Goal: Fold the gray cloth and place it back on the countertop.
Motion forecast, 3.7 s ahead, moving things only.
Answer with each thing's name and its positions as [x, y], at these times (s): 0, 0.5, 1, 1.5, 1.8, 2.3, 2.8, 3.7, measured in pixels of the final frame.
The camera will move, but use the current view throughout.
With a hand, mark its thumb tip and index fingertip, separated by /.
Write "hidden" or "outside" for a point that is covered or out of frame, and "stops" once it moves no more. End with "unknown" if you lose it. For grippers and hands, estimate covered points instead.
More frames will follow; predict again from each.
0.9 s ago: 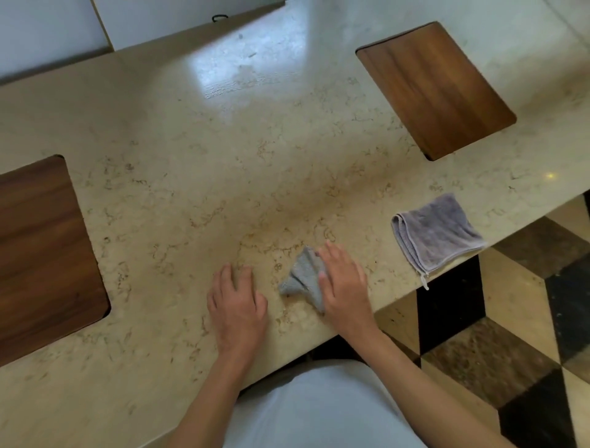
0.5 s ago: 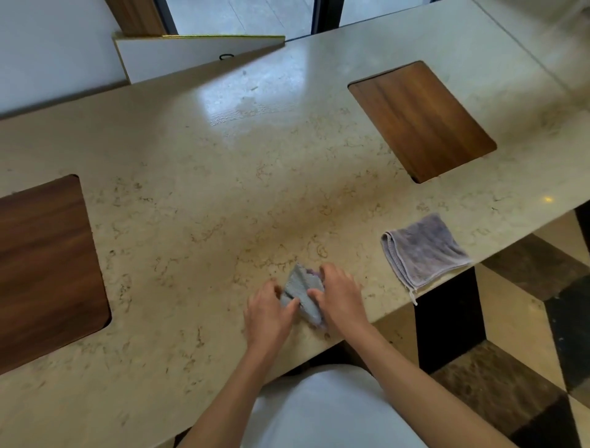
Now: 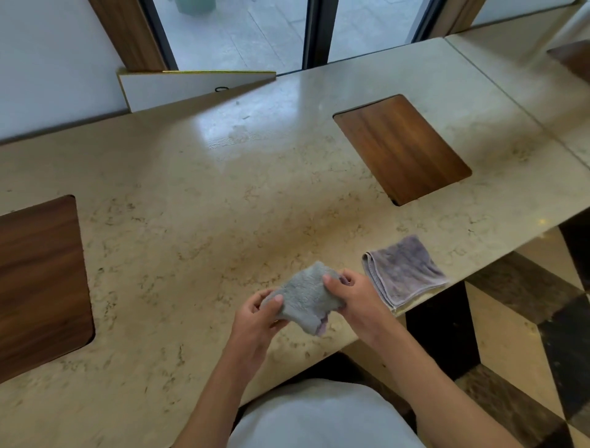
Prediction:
gray cloth: [307, 297] [408, 269] [465, 243] [467, 237] [470, 243] [469, 243] [476, 244] [467, 246]
left hand: [286, 300]/[286, 295] [397, 261]/[386, 263] [446, 241]/[427, 237] [460, 251]/[450, 246] [461, 257]/[455, 256] [460, 259]/[454, 259] [463, 264]/[459, 263] [474, 256]/[448, 238]
right hand: [318, 277]/[323, 283] [428, 248]/[414, 257] [485, 235]/[484, 227] [490, 240]/[495, 237] [496, 243]/[504, 244] [490, 248]/[499, 248] [505, 245]/[510, 247] [477, 248]/[468, 227]

